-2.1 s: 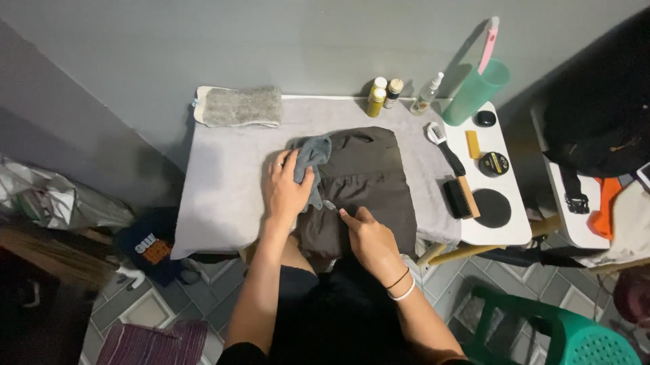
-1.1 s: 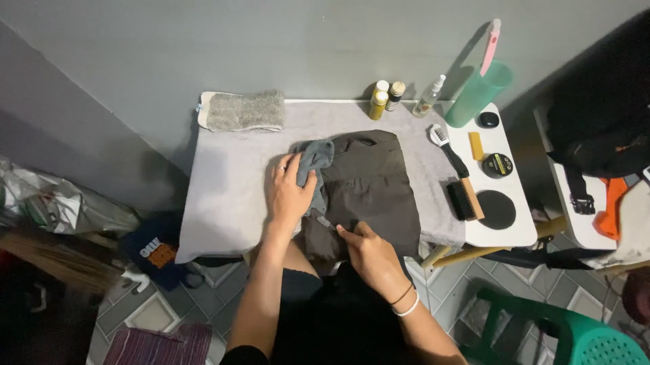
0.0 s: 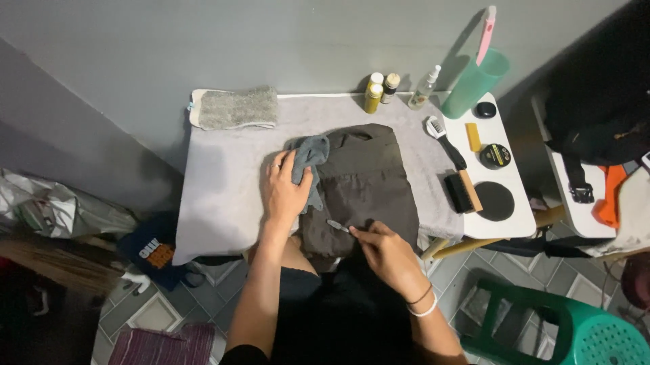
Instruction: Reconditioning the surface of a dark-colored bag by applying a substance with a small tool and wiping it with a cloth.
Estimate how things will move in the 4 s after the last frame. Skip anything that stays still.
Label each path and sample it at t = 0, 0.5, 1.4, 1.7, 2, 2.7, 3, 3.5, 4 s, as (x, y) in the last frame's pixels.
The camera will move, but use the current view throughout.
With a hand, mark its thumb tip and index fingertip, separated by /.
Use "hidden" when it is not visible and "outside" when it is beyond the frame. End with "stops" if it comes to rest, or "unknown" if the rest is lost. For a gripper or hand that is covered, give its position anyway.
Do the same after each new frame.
blue-gray cloth: (311, 162) (310, 162) (310, 163) (310, 162) (309, 163) (309, 161) (309, 162) (372, 191) (360, 203)
small gray toothbrush: (345, 230) (373, 224) (376, 217) (352, 213) (368, 225) (351, 226) (386, 204) (404, 166) (384, 160)
left hand: (307, 169)/(296, 152) (305, 168)/(295, 151) (306, 167)/(294, 151) (307, 168)/(294, 152) (305, 168)/(295, 151) (306, 168)/(295, 151) (306, 168)/(294, 152) (362, 207)/(362, 185) (358, 215)/(352, 203)
right hand: (363, 244)/(351, 234) (389, 239)/(378, 232) (390, 234)/(381, 225) (365, 231)/(356, 225) (385, 241)/(375, 232) (370, 238)/(358, 230) (398, 224)/(389, 212) (408, 181)/(406, 165) (393, 176)/(389, 162)

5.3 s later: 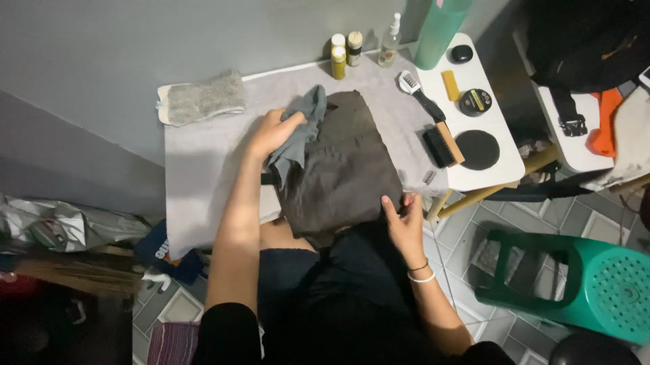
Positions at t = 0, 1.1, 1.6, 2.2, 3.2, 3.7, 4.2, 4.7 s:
dark gray fabric bag: (337, 167) (333, 187) (325, 180) (332, 185) (351, 170) (321, 189) (349, 205) (354, 148)
blue-gray cloth: (301, 132) (273, 241) (364, 141) (282, 150) (276, 171) (259, 184) (270, 216) (276, 146)
small gray toothbrush: (418, 189) (277, 89) (384, 128) (409, 135) (433, 68) (376, 139) (434, 159) (425, 71)
left hand: (308, 121)/(303, 126) (269, 227)/(266, 240) (359, 161)/(348, 146) (278, 136)/(256, 131) (270, 142)/(261, 146) (258, 166)/(263, 170) (258, 216)/(279, 208) (266, 127)/(282, 131)
right hand: (387, 198)/(405, 205) (290, 133)/(290, 108) (386, 152)/(382, 147) (384, 148)/(401, 154) (390, 96)/(429, 74) (349, 171)/(373, 164) (385, 196)/(417, 188) (381, 112)/(409, 93)

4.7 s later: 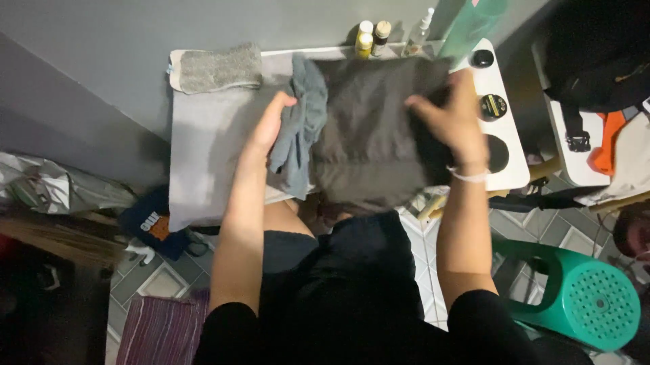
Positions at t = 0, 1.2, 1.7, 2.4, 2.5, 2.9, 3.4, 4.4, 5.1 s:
dark gray fabric bag: (376, 134) (359, 146) stops
blue-gray cloth: (301, 122) (298, 159) (297, 156) (298, 157) (298, 157) (299, 157) (299, 156) (284, 133) (284, 133)
small gray toothbrush: (462, 64) (374, 117) outside (509, 4) (507, 5) (507, 6) (508, 11) (343, 87) (318, 86)
left hand: (293, 101)/(308, 107) (291, 147)/(285, 163) (290, 148)/(285, 166) (291, 147)/(293, 159) (290, 148)/(291, 160) (291, 148)/(286, 163) (292, 146)/(288, 162) (291, 131)/(270, 127) (292, 132)/(272, 127)
right hand: (410, 100)/(442, 84) (377, 132)/(379, 129) (556, 9)/outside (519, 1)/(508, 7) (523, 5)/(504, 4) (532, 18)/(519, 16) (525, 35)/(520, 25) (357, 103)/(351, 89) (338, 99)/(325, 89)

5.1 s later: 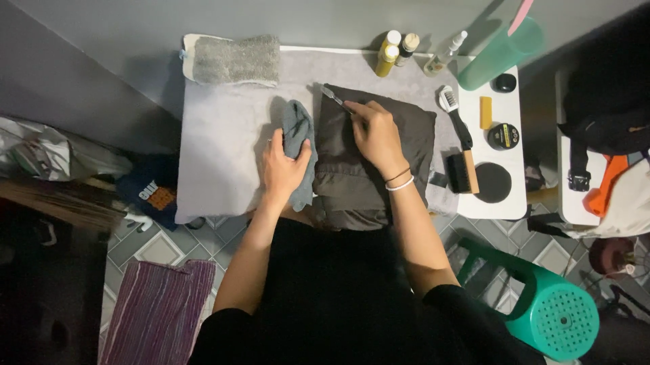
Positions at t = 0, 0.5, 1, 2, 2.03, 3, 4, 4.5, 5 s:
blue-gray cloth: (299, 142) (299, 141) (300, 139) (326, 100) (322, 98) (299, 105) (300, 107) (303, 106) (381, 114)
small gray toothbrush: (339, 101) (347, 106) (352, 115) (374, 123) (375, 121) (372, 108) (350, 105) (373, 118) (410, 103)
left hand: (307, 142)/(287, 134) (307, 143)/(287, 133) (305, 141)/(287, 132) (332, 105)/(323, 94) (325, 105)/(316, 94) (305, 109)/(295, 93) (306, 108)/(296, 94) (308, 109)/(297, 93) (379, 123)/(377, 107)
right hand: (358, 118)/(346, 106) (363, 121)/(353, 112) (370, 128)/(359, 119) (387, 145)/(379, 130) (388, 145)/(380, 129) (382, 126)/(377, 114) (364, 124)/(355, 110) (385, 136)/(377, 124) (413, 126)/(415, 108)

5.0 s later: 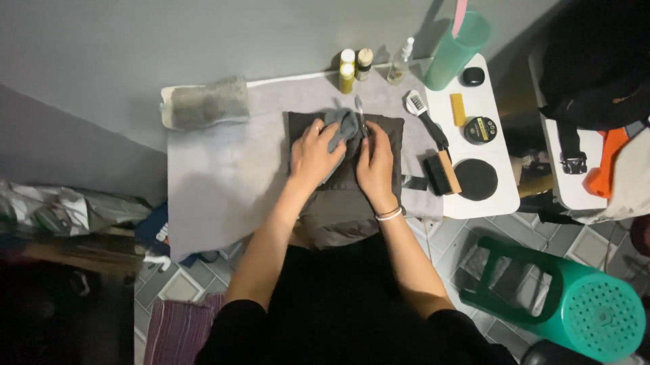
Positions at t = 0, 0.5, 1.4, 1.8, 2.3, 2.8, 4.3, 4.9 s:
blue-gray cloth: (342, 132) (287, 124) (271, 141) (272, 142) (274, 141) (301, 128) (276, 147) (304, 135)
small gray toothbrush: (362, 118) (346, 129) (318, 147) (317, 152) (326, 146) (338, 141) (326, 146) (335, 139)
left hand: (342, 140)/(337, 126) (290, 130)/(282, 120) (274, 139)/(265, 127) (274, 139)/(265, 127) (274, 138)/(266, 127) (305, 137)/(297, 120) (274, 148)/(269, 136) (308, 144)/(302, 124)
right hand: (370, 139)/(368, 121) (357, 145)/(351, 132) (333, 160)/(327, 150) (331, 163)/(328, 157) (338, 160)/(335, 152) (349, 154)/(346, 146) (336, 157)/(333, 149) (346, 151)/(342, 143)

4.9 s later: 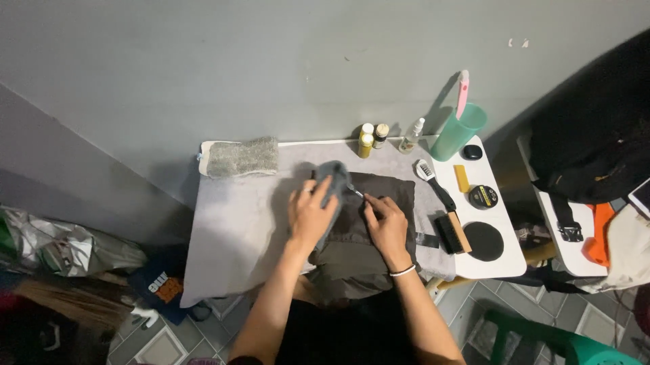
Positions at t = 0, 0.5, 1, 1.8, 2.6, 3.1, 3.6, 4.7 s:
blue-gray cloth: (331, 188) (323, 183) (302, 202) (298, 203) (297, 203) (339, 194) (302, 198) (301, 200)
small gray toothbrush: (359, 194) (357, 194) (350, 196) (331, 202) (337, 203) (352, 205) (346, 206) (349, 200)
left hand: (334, 196)/(330, 178) (326, 187)/(320, 175) (302, 197)/(295, 187) (300, 201)/(292, 189) (299, 203)/(290, 191) (338, 201)/(337, 189) (305, 195)/(294, 187) (303, 200)/(294, 189)
right hand: (368, 205)/(364, 197) (369, 206)/(364, 199) (360, 208)/(357, 201) (343, 214)/(339, 205) (348, 214)/(346, 206) (356, 213)/(354, 207) (355, 215)/(352, 209) (359, 211)/(357, 204)

